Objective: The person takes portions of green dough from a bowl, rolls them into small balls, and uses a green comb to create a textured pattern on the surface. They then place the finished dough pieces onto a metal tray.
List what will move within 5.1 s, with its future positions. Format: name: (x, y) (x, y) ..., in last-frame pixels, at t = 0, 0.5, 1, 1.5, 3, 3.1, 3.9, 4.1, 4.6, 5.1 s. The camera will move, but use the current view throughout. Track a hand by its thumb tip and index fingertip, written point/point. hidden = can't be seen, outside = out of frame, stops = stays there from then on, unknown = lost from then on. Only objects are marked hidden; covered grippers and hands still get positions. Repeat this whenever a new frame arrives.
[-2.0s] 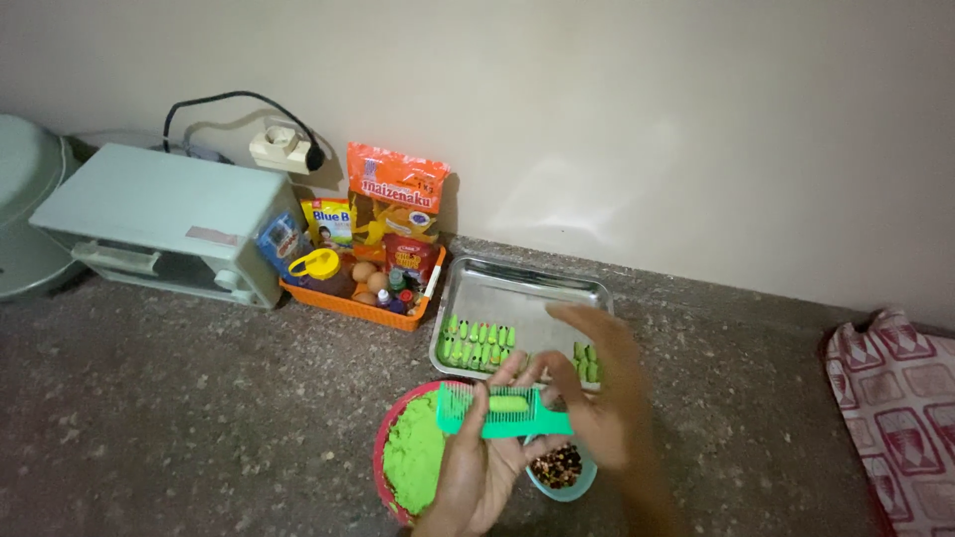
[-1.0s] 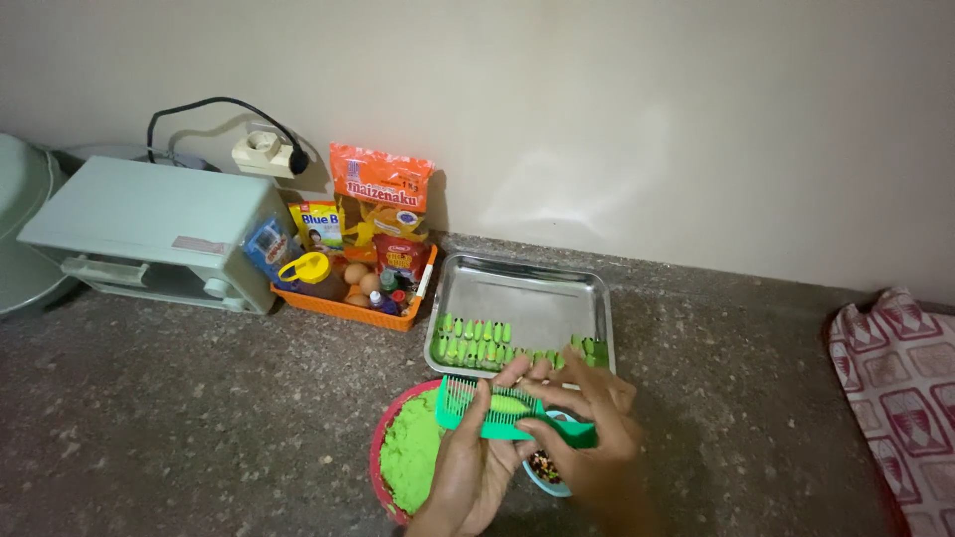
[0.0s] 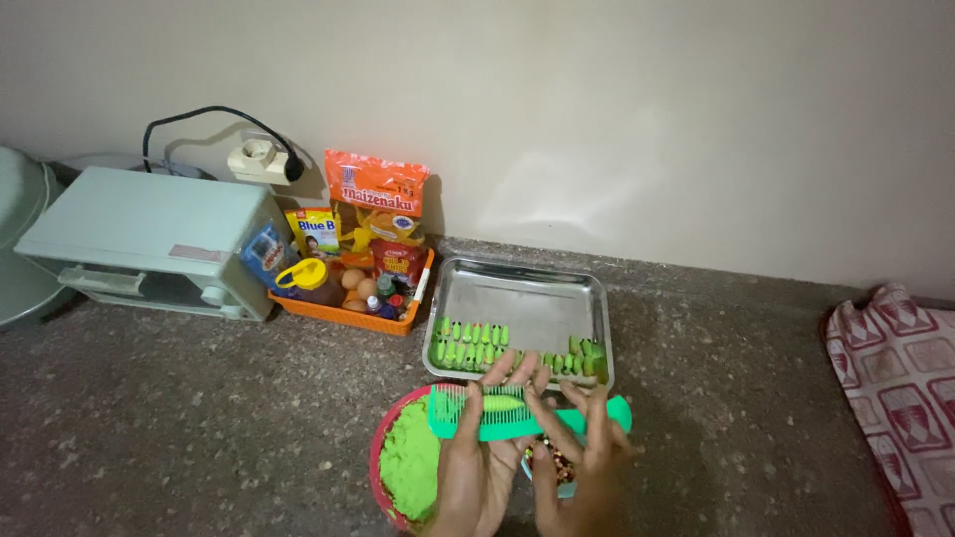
green plastic comb: (522, 419) (526, 422) (535, 433) (514, 447) (500, 458) (499, 456) (497, 446) (498, 446) (466, 466) (469, 480)
small green dough piece: (503, 401) (505, 406) (518, 420) (498, 421) (500, 430) (500, 431) (504, 435) (504, 436) (464, 437) (472, 450)
left hand: (473, 385)/(513, 354) (476, 388)/(519, 359) (494, 396)/(531, 382) (481, 392)/(527, 387) (475, 395)/(513, 420) (475, 395)/(515, 417) (476, 406)/(517, 421) (476, 404)/(523, 423) (444, 402)/(486, 424) (452, 409)/(494, 439)
right hand: (544, 446)/(595, 386) (541, 454)/(601, 391) (523, 443)/(586, 373) (584, 421)/(598, 379) (525, 470)/(534, 428) (507, 462)/(526, 429) (505, 444)/(518, 430) (506, 447)/(519, 433) (589, 453)/(587, 443) (564, 458)/(564, 459)

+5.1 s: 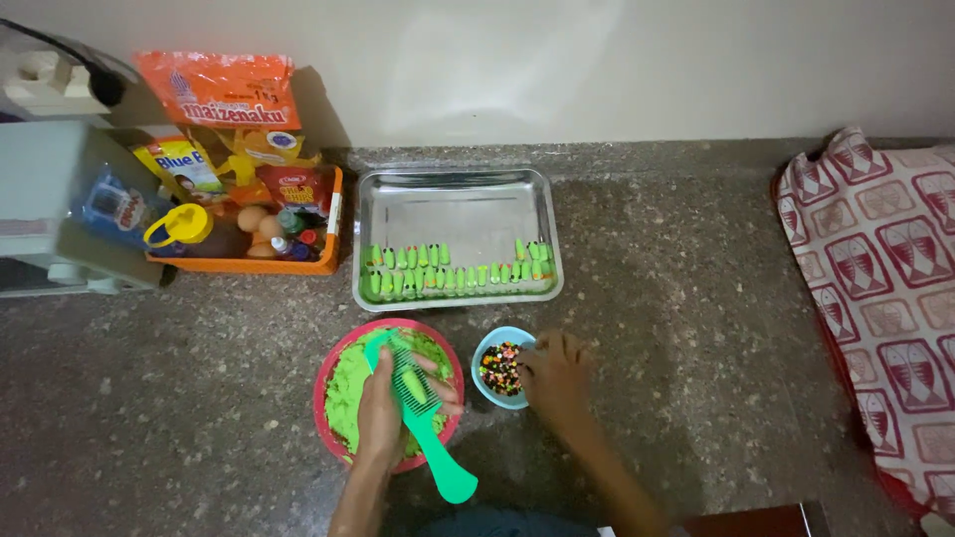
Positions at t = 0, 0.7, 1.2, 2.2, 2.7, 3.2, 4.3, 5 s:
green plastic comb: (416, 416) (426, 425) (456, 437) (465, 446) (427, 451) (419, 450) (456, 399) (463, 395)
small green dough piece: (415, 386) (423, 395) (457, 407) (467, 422) (427, 422) (418, 422) (459, 388) (470, 388)
left hand: (385, 349)/(439, 369) (398, 356)/(450, 379) (434, 365)/(466, 383) (448, 378)/(458, 378) (405, 379)/(451, 407) (394, 381)/(441, 406) (426, 372)/(471, 368) (438, 387)/(448, 357)
right hand: (522, 364)/(522, 364) (518, 365)/(523, 358) (486, 383)/(483, 383) (475, 404)/(476, 410) (511, 355)/(510, 352) (487, 377)/(485, 367) (465, 395)/(470, 398) (460, 395)/(453, 370)

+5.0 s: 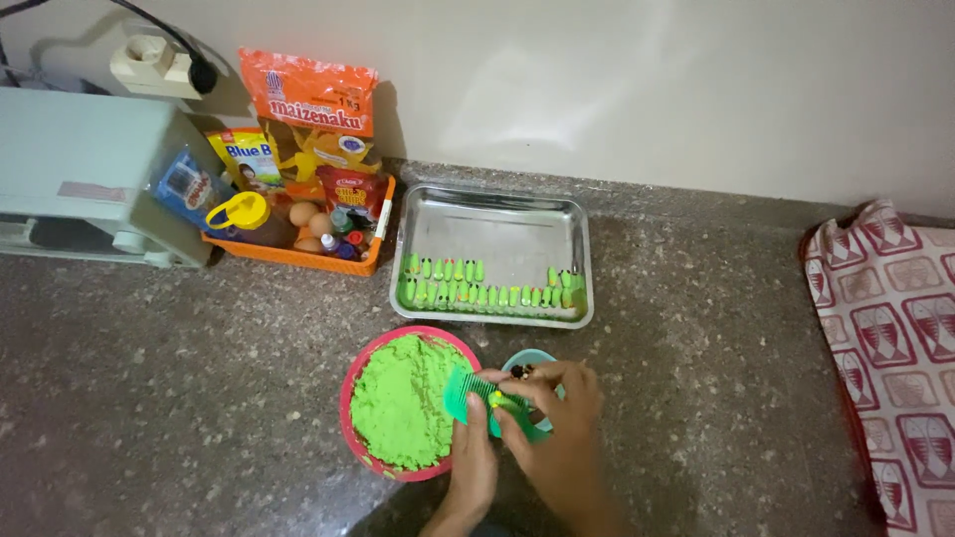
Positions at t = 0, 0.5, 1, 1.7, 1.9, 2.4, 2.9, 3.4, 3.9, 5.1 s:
green plastic comb: (492, 410) (493, 410) (486, 396) (467, 383) (459, 384) (459, 391) (441, 388) (440, 390) (427, 409) (365, 441)
small green dough piece: (504, 403) (505, 403) (495, 392) (514, 281) (496, 275) (497, 270) (490, 274) stops
left hand: (471, 398)/(480, 371) (471, 398)/(503, 378) (461, 383)/(496, 365) (429, 348)/(461, 335) (421, 347)/(453, 342) (410, 347)/(444, 346) (400, 351)/(439, 348) (395, 352)/(436, 352) (376, 372)/(421, 365) (305, 398)/(364, 393)
right hand: (498, 408)/(495, 382) (497, 408)/(498, 382) (498, 404)/(503, 382) (520, 284)/(514, 275) (500, 273)/(493, 269) (504, 272)/(506, 275) (490, 283)/(497, 281) (497, 278)/(495, 281) (498, 271)/(487, 260) (503, 326)/(493, 309)

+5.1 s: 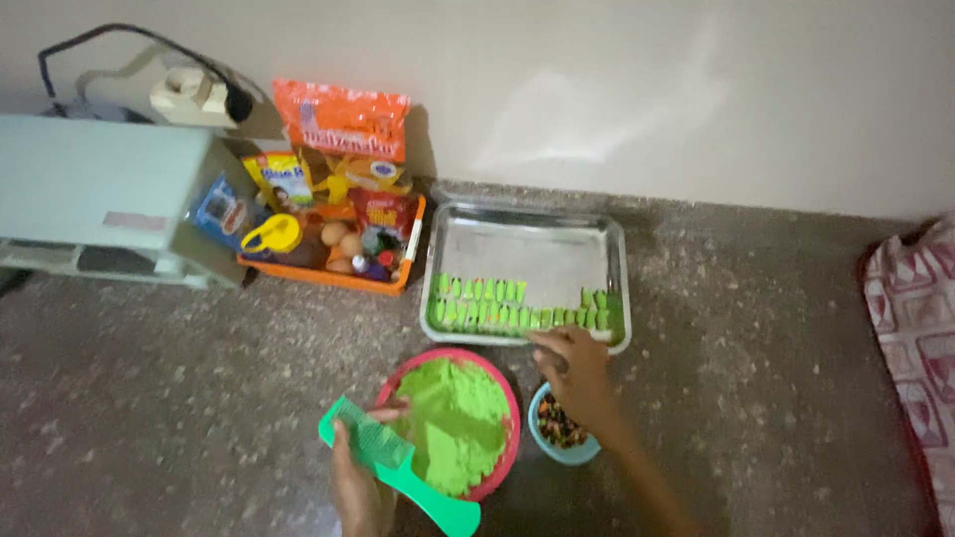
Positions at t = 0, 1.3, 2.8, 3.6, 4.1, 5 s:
green plastic comb: (397, 471) outside (424, 384) (341, 400) (336, 406) (438, 358)
small green dough piece: hidden hidden (435, 452) (353, 473) (349, 479) (439, 440)
left hand: (338, 426)/(396, 420) (351, 497)/(403, 474) (399, 402)/(427, 364) (311, 428)/(350, 388) (308, 435)/(347, 396) (401, 384)/(466, 349)
right hand: (538, 354)/(527, 335) (471, 391)/(437, 383) (462, 483)/(431, 461) (486, 403)/(452, 380) (476, 401)/(446, 399) (471, 463)/(450, 440)

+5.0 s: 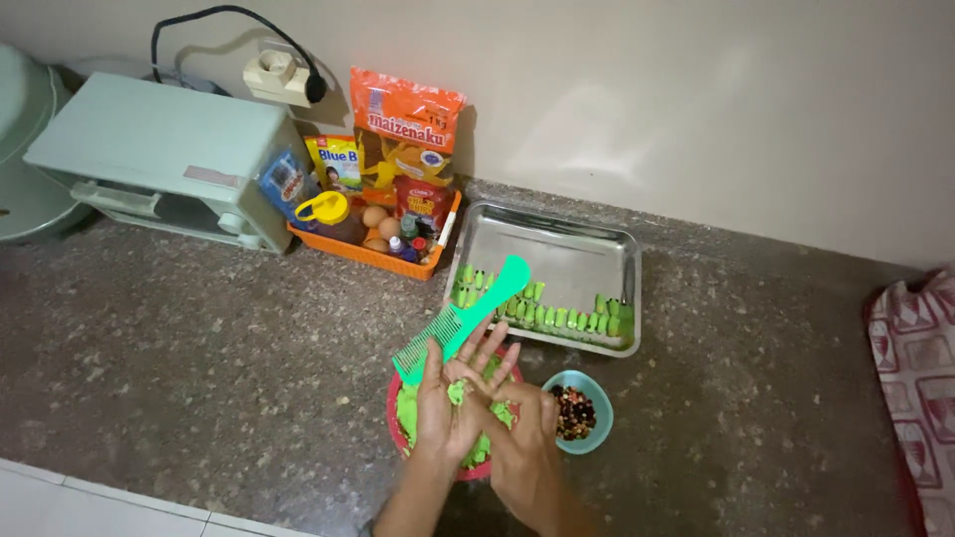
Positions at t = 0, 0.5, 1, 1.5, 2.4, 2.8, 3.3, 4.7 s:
green plastic comb: (464, 322) (478, 329) (498, 353) (504, 351) (519, 368) (510, 362) (503, 358) (518, 365)
small green dough piece: (458, 392) (471, 400) hidden hidden hidden (508, 427) hidden (491, 415)
left hand: (429, 339)/(489, 319) (444, 348)/(506, 332) (445, 365)/(490, 313) (481, 348)/(497, 307) (502, 366)/(532, 315) (492, 355)/(509, 306) (495, 354)/(505, 303) (463, 347)/(503, 315)
right hand: (486, 415)/(469, 390) (513, 426)/(482, 404) (479, 475)/(456, 368) (512, 416)/(516, 322) (534, 381)/(533, 278) (524, 415)/(523, 313) (491, 485)/(496, 368) (508, 390)/(527, 312)

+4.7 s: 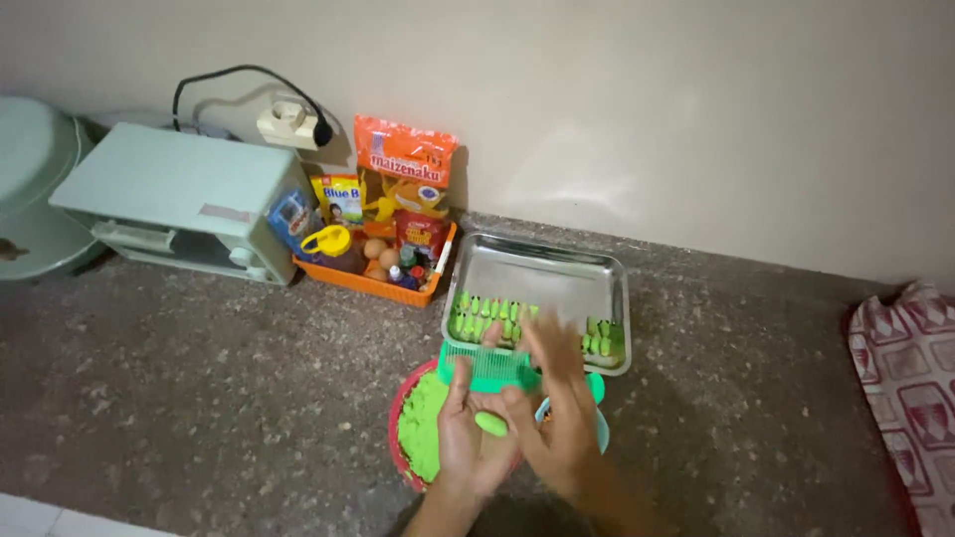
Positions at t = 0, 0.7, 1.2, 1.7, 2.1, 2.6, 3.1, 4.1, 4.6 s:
green plastic comb: (515, 376) (522, 392) (531, 400) (532, 412) (538, 411) (532, 391) (531, 396) stops
small green dough piece: (491, 424) (505, 401) (511, 404) (519, 401) (525, 399) (516, 377) (515, 392) (519, 389) (514, 382)
left hand: (463, 360)/(500, 329) (478, 365)/(507, 360) (492, 374)/(521, 349) (502, 388)/(531, 351) (500, 382)/(526, 352) (487, 365)/(512, 332) (487, 369)/(514, 331) (495, 377)/(520, 341) (490, 367)/(514, 332)
right hand: (506, 388)/(521, 318) (510, 410)/(517, 366) (522, 364)/(517, 322) (522, 333)/(531, 292) (548, 324)/(553, 285) (509, 389)/(529, 336) (513, 400)/(515, 361) (557, 327)/(563, 286) (522, 396)/(552, 345)

